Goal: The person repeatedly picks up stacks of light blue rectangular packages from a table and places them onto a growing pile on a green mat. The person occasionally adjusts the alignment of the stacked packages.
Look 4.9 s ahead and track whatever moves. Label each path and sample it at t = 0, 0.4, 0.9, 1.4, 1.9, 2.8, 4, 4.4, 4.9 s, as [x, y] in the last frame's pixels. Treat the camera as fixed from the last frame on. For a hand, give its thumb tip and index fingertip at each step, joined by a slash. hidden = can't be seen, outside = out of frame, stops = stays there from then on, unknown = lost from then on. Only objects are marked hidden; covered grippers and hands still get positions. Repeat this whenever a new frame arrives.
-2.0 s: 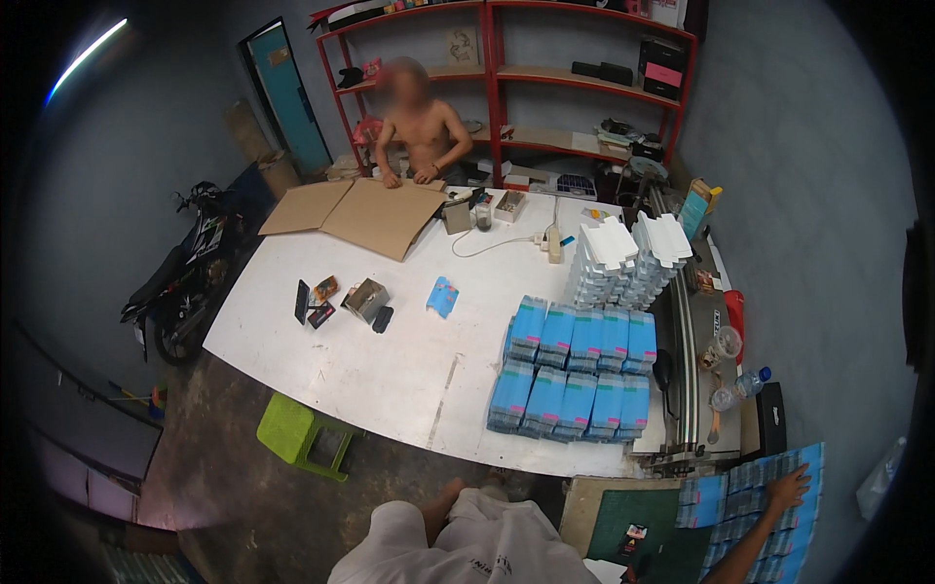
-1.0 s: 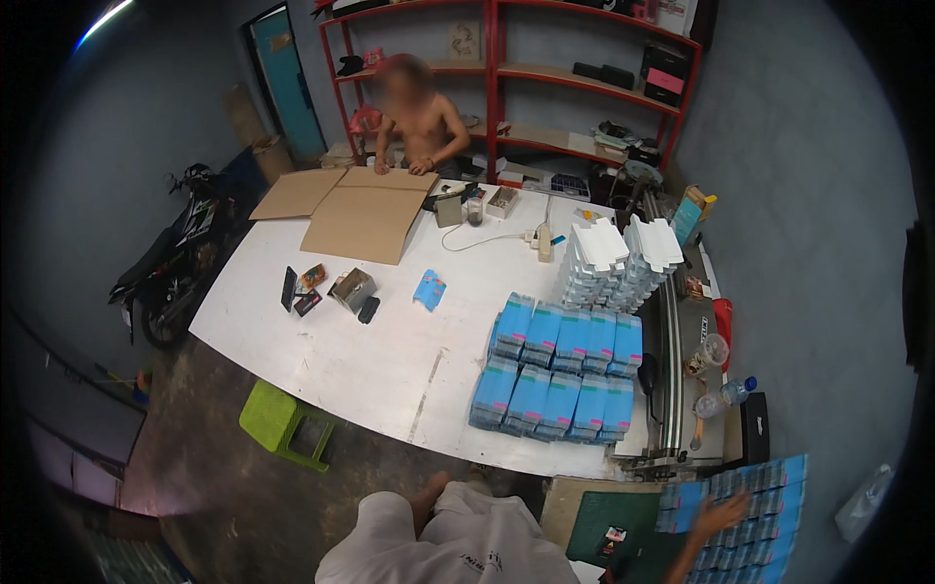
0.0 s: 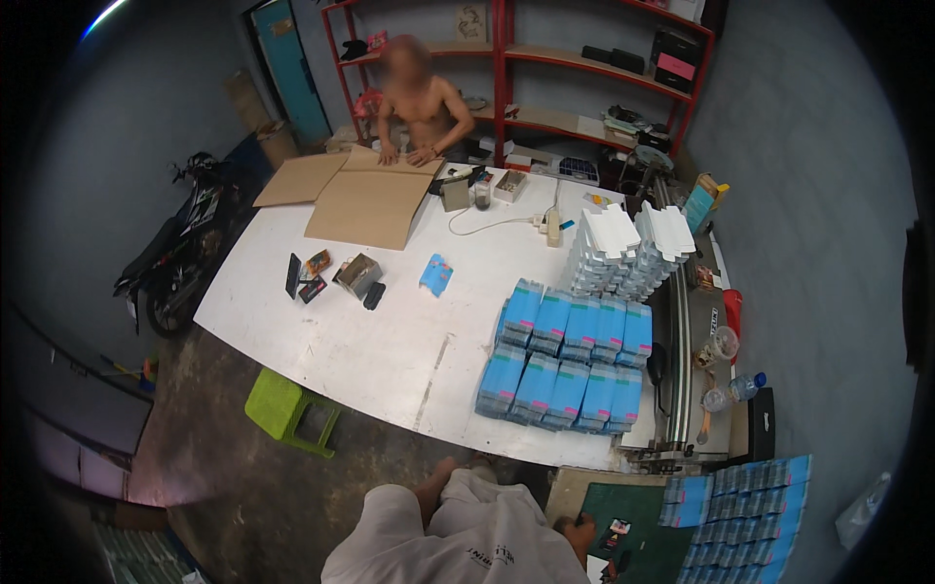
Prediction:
left hand: [471, 467]/[457, 468] [464, 470]/[454, 469] [449, 467]/[444, 465] [447, 470]/[442, 475] [451, 462]/[445, 465] [447, 476]/[438, 477] [476, 458]/[468, 454] [473, 469]/[458, 470] [473, 466]/[457, 466]
right hand: [567, 520]/[583, 515] [558, 521]/[576, 517] [573, 517]/[584, 514] [763, 483]/[790, 464] [734, 496]/[752, 467] [715, 475]/[733, 460] [554, 556]/[544, 548] [539, 536]/[529, 528] [534, 529]/[522, 520]

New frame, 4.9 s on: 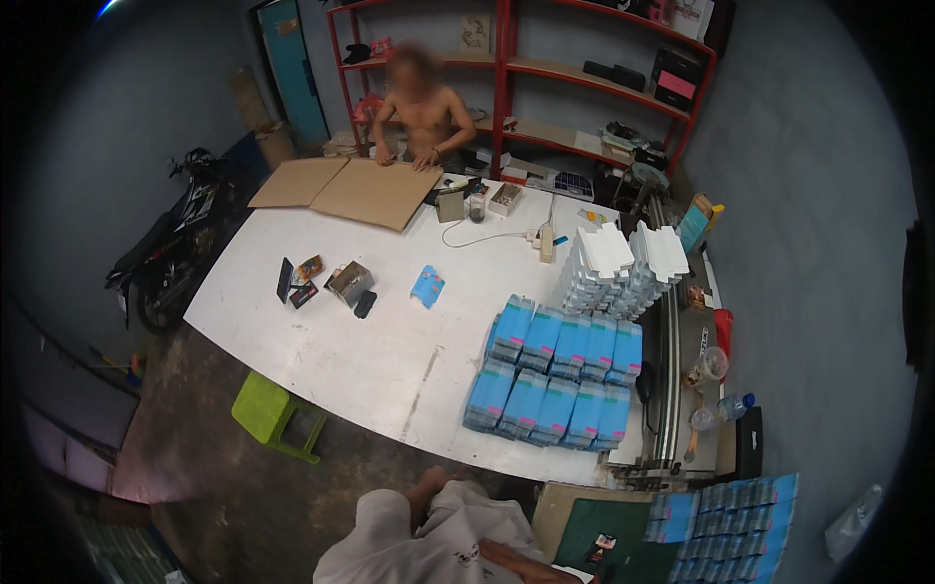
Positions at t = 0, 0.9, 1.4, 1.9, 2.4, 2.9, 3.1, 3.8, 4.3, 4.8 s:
left hand: [459, 478]/[443, 478] [454, 482]/[444, 477] [458, 471]/[447, 465] [478, 481]/[468, 471] [493, 497]/[486, 485] [492, 493]/[487, 482] [487, 489]/[482, 480] [482, 488]/[476, 484] [474, 488]/[467, 483] [477, 497]/[464, 489]
right hand: [520, 544]/[508, 534] [498, 563]/[481, 541] [498, 569]/[493, 541] outside/[505, 570] outside unknown

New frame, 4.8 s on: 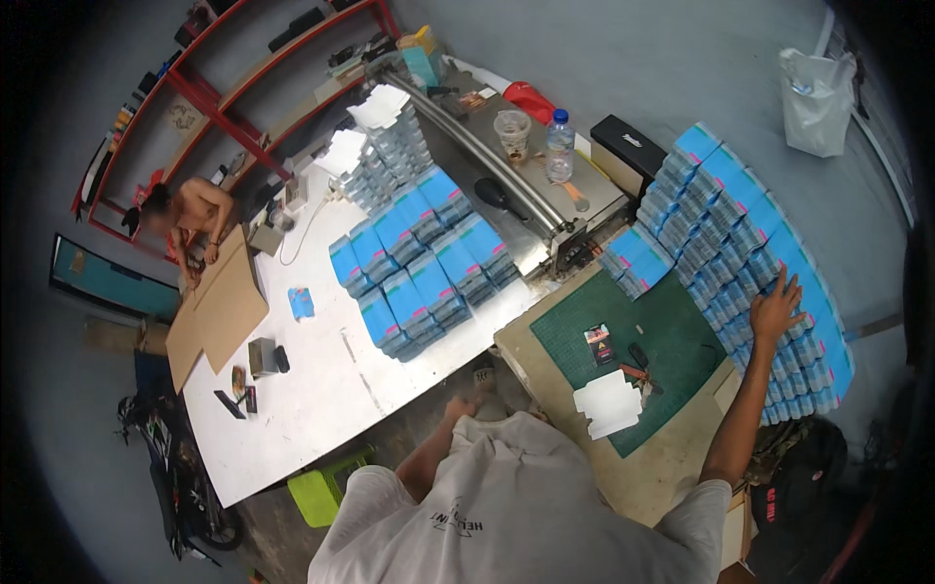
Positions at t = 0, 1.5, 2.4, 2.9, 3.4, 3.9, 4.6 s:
pair of light blue package bundles: [356, 254] [359, 257] [351, 259] [627, 322] [671, 311] [674, 304] [675, 303]
left hand: [480, 399]/[469, 404] [360, 277]/[353, 283] [347, 277]/[346, 279] [592, 352]/[597, 305] [639, 328]/[659, 288] [643, 321]/[666, 288] [402, 277]/[393, 274]
right hand: [766, 301]/[786, 266] [388, 267]/[399, 257] [363, 278]/[385, 265] [620, 350]/[636, 355] [657, 339]/[681, 341] [650, 334]/[688, 334] [441, 249]/[452, 236]

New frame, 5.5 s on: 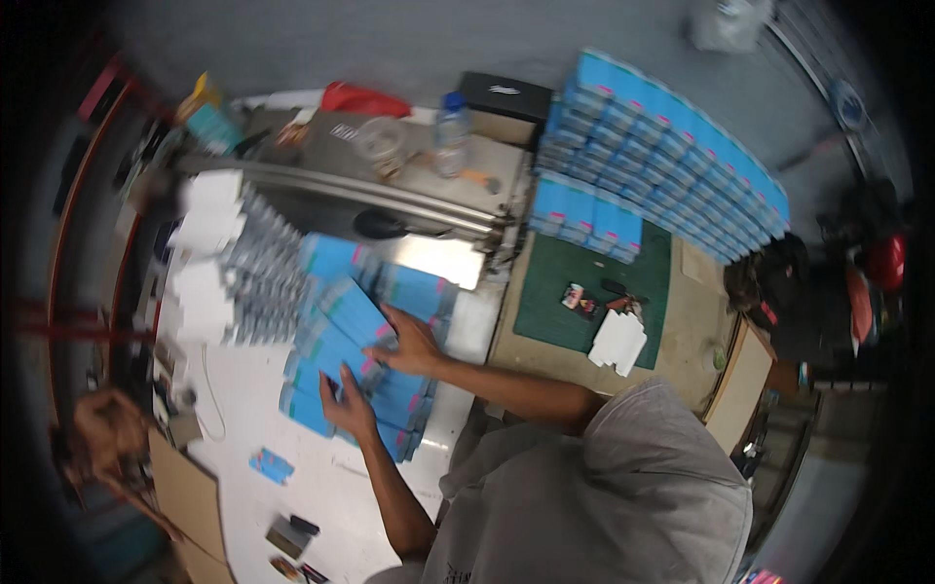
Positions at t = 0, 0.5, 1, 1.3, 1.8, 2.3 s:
pair of light blue package bundles: [345, 330] [650, 302] [669, 281] [666, 286] [666, 285] [666, 264]
thin curved black strip: [663, 240] [663, 240] [663, 240] [666, 237] [706, 293] [714, 297]
left hand: [347, 367]/[327, 369] [633, 346]/[617, 298] [657, 317]/[644, 275] [652, 320]/[637, 282] [653, 319]/[637, 281] [658, 281]/[633, 269]
right hand: [374, 348]/[389, 309] [645, 318]/[651, 314] [664, 303]/[668, 300] [663, 265]/[667, 265] [692, 307]/[694, 306] [667, 278]/[669, 272]

